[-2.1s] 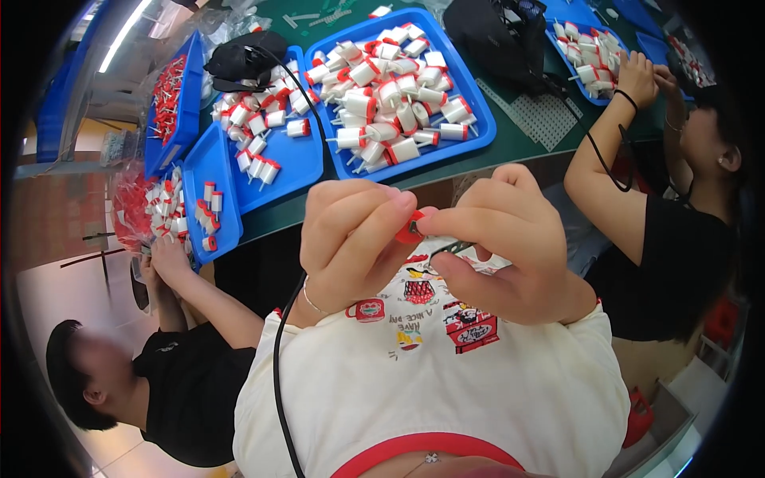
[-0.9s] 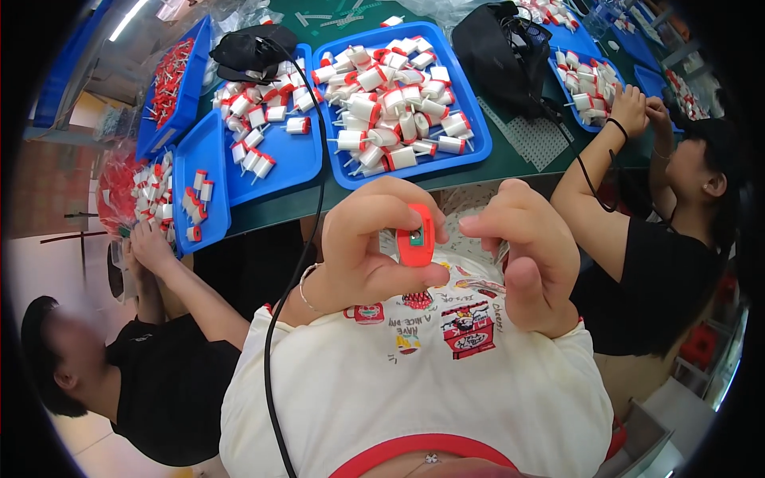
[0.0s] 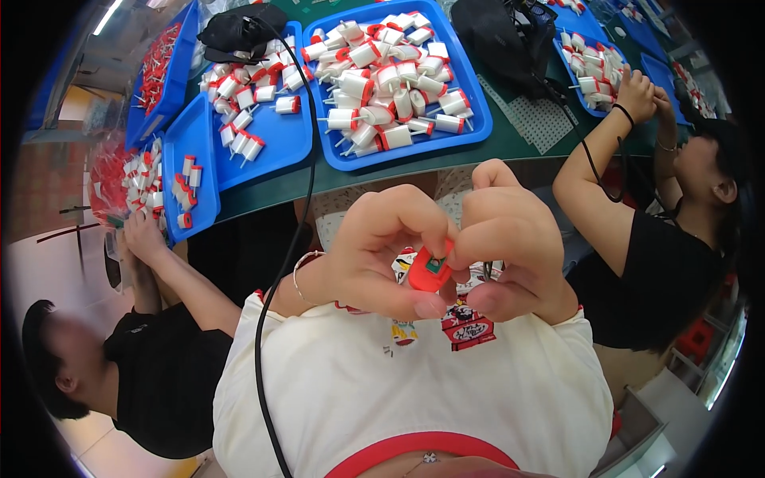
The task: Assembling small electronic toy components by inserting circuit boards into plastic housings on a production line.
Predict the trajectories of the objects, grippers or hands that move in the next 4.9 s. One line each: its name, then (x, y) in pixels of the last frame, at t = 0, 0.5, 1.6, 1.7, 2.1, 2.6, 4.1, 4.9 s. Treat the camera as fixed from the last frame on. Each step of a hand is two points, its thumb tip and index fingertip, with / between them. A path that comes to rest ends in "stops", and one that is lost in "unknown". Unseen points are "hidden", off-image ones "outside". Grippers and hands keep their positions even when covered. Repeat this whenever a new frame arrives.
white charger plug with red cap: (428, 265) (430, 266) (445, 246) (446, 246) (442, 250) (434, 259) (439, 248) (443, 250)
strip of green stickers: (488, 270) (498, 287) (500, 278) (498, 279) (489, 280) (490, 270) (488, 272) (482, 284)
small green sticker: (435, 264) (436, 265) (448, 244) (451, 243) (448, 248) (443, 255) (449, 243) (447, 246)
left hand: (433, 329)/(433, 253) (447, 315)/(440, 254) (459, 308)/(434, 266) (458, 308)/(435, 265) (457, 307)/(445, 264) (446, 321)/(428, 271) (452, 307)/(448, 255) (464, 307)/(440, 261)

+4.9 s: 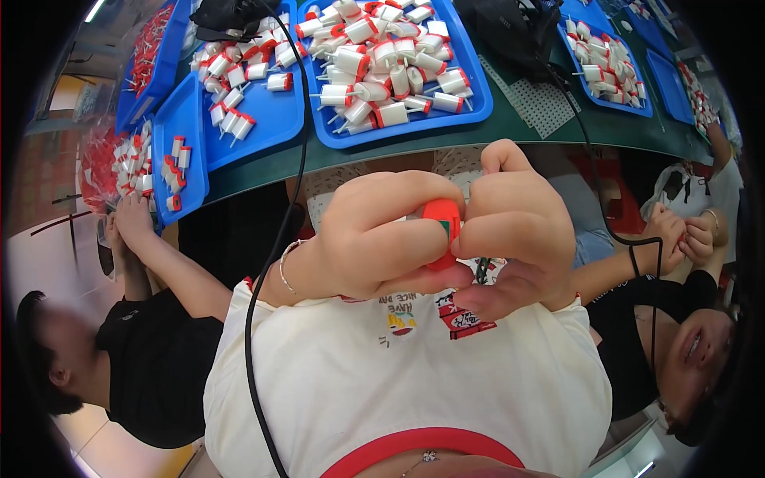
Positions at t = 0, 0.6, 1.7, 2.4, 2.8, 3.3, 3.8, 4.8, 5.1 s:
white charger plug with red cap: (440, 232) (437, 223) (425, 194) (421, 208) (420, 218) (404, 204) (421, 233) stops
strip of green stickers: (483, 270) (483, 256) (467, 227) (475, 225) (473, 225) (517, 203) (487, 261) (487, 274) (484, 281)
small green sticker: (445, 227) (443, 216) (431, 189) (431, 201) (420, 201) (408, 202) (428, 231) stops
left hand: (462, 294)/(437, 243) (462, 274)/(440, 231) (454, 236)/(432, 199) (437, 261)/(421, 214) (430, 272)/(418, 231) (428, 265)/(385, 227) (428, 308)/(412, 248) (438, 298)/(419, 247) (435, 293)/(430, 246)
right hand: (440, 311)/(458, 254) (442, 287)/(461, 252) (432, 246)/(444, 209) (440, 256)/(440, 210) (446, 273)/(443, 225) (473, 262)/(477, 185) (438, 269)/(450, 236) (445, 263)/(451, 244) (445, 266)/(450, 248)

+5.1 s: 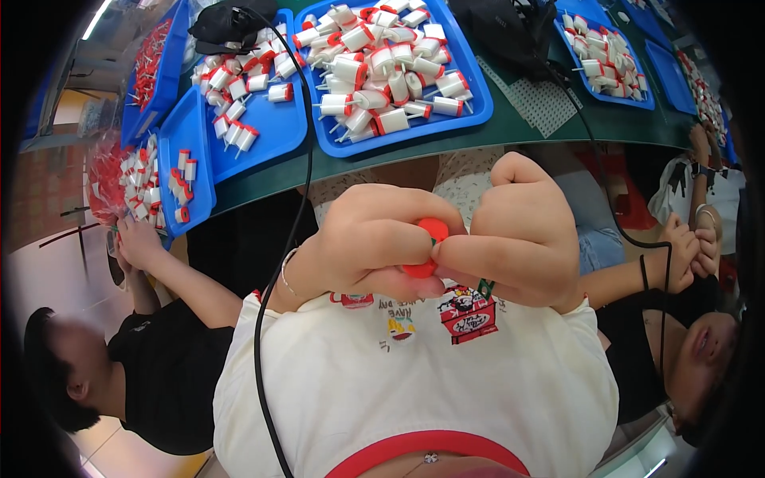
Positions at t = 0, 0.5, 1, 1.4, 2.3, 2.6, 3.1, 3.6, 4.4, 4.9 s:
white charger plug with red cap: (424, 246) (427, 244) (434, 242) (431, 248) (425, 253) (427, 254) (434, 246) (437, 241) (438, 217) (456, 211)
strip of green stickers: (485, 288) (491, 285) (500, 273) (510, 256) (498, 274) (493, 293) (522, 248) (520, 261) (507, 215) (468, 102)
small green sticker: (433, 241) (434, 241) (440, 239) (437, 242) (435, 252) (433, 252) (452, 246) (454, 241) (452, 211) hidden
left hand: (437, 301)/(430, 255) (442, 299)/(431, 255) (448, 302)/(434, 256) (442, 306)/(430, 259) (433, 317)/(422, 264) (436, 319)/(424, 262) (450, 289)/(455, 193) (458, 281)/(467, 187) (459, 251)/(454, 208) (456, 240)/(450, 229)
right hand: (447, 273)/(449, 256) (461, 267)/(441, 260) (452, 268)/(446, 260) (441, 271)/(450, 251) (445, 276)/(448, 254) (448, 277)/(452, 262) (466, 245)/(481, 238) (468, 245)/(486, 241) (461, 224)/(473, 212) (453, 100)/(463, 84)

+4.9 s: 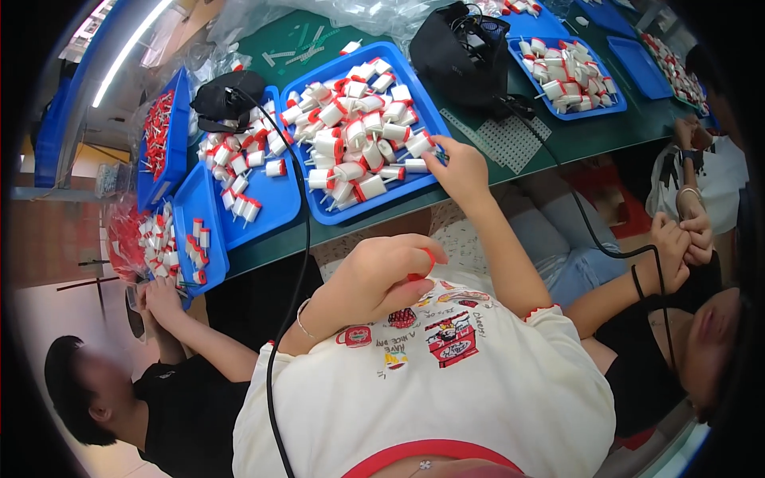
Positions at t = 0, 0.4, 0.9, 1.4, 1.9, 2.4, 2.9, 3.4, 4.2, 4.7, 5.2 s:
white charger plug with red cap: (420, 264) (426, 260) (421, 264) (420, 266) (400, 276) (405, 284) (406, 289) (405, 287) (404, 285) (402, 280) (405, 277)
strip of green stickers: (440, 155) (431, 179) (425, 184) (426, 183) (514, 298) (486, 324) (485, 298) (486, 300) (478, 285) (471, 328) (470, 316)
left hand: (422, 289)/(415, 281) (430, 281)/(424, 270) (428, 284)/(417, 272) (429, 287)/(417, 274) (423, 312)/(401, 257) (430, 322)/(418, 271) (426, 310)/(428, 270) (422, 306)/(423, 271) (417, 303)/(408, 286) (415, 299)/(404, 280) (421, 296)/(407, 270)
right hand: (425, 156)/(433, 139) (420, 177)/(417, 153) (416, 181)/(416, 159) (418, 180)/(416, 159) (452, 266)/(450, 249) (431, 307)/(426, 291) (439, 282)/(438, 276) (433, 283)/(445, 278) (420, 285)/(437, 281) (410, 321)/(409, 299) (411, 312)/(410, 286)

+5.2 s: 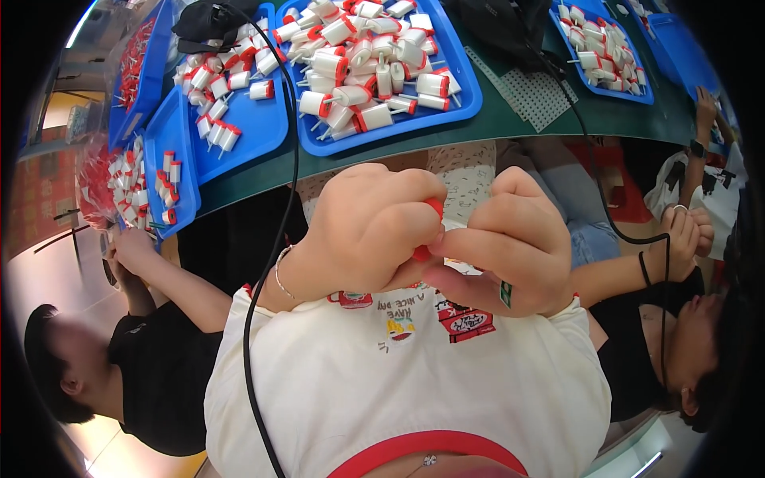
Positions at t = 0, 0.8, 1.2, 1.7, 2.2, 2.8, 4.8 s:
white charger plug with red cap: (427, 233) (420, 235) (420, 232) (415, 226) (403, 248) (412, 254) (411, 261)
strip of green stickers: (506, 293) (507, 294) (498, 296) (483, 292) (494, 305) (526, 281) (493, 331)
left hand: (437, 256)/(433, 226) (436, 260)/(423, 236) (435, 246)/(427, 224) (438, 253)/(421, 231) (419, 261)/(404, 255) (437, 267)/(410, 241) (434, 273)/(418, 242)
right hand: (428, 277)/(440, 248) (419, 282)/(432, 258) (421, 278)/(428, 252) (412, 281)/(416, 250) (414, 310)/(406, 276) (435, 290)/(446, 256) (434, 303)/(430, 274)

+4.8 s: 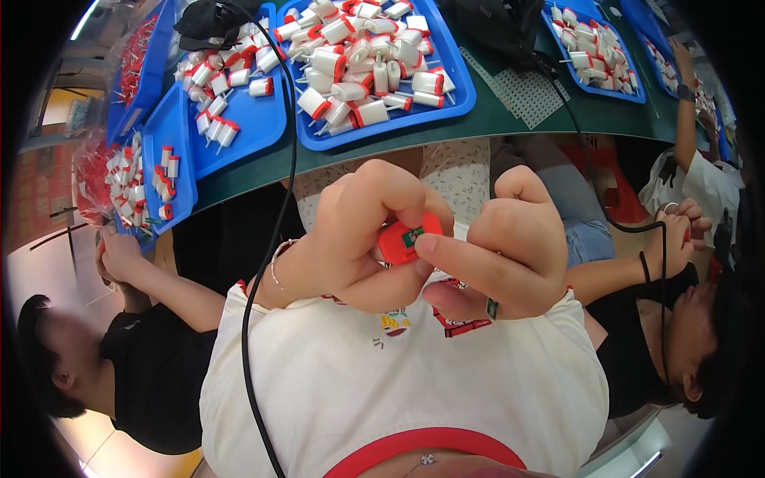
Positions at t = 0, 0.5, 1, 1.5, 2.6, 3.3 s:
white charger plug with red cap: (406, 239) (404, 244) (400, 256) (399, 248) (407, 185) (346, 36)
strip of green stickers: (491, 308) (499, 287) (478, 299) (498, 288) (499, 227) (503, 172)
small green sticker: (412, 237) (412, 242) (411, 256) (406, 247) (408, 182) hidden
left hand: (429, 253)/(413, 219) (420, 256)/(414, 221) (414, 265)/(428, 212) (418, 266)/(405, 216) (417, 200)/(401, 163) (356, 56)/(339, 16)
right hand: (430, 283)/(426, 249) (425, 274)/(431, 228) (414, 293)/(411, 238) (420, 278)/(424, 234) (428, 243)/(443, 194) (483, 179)/(493, 146)

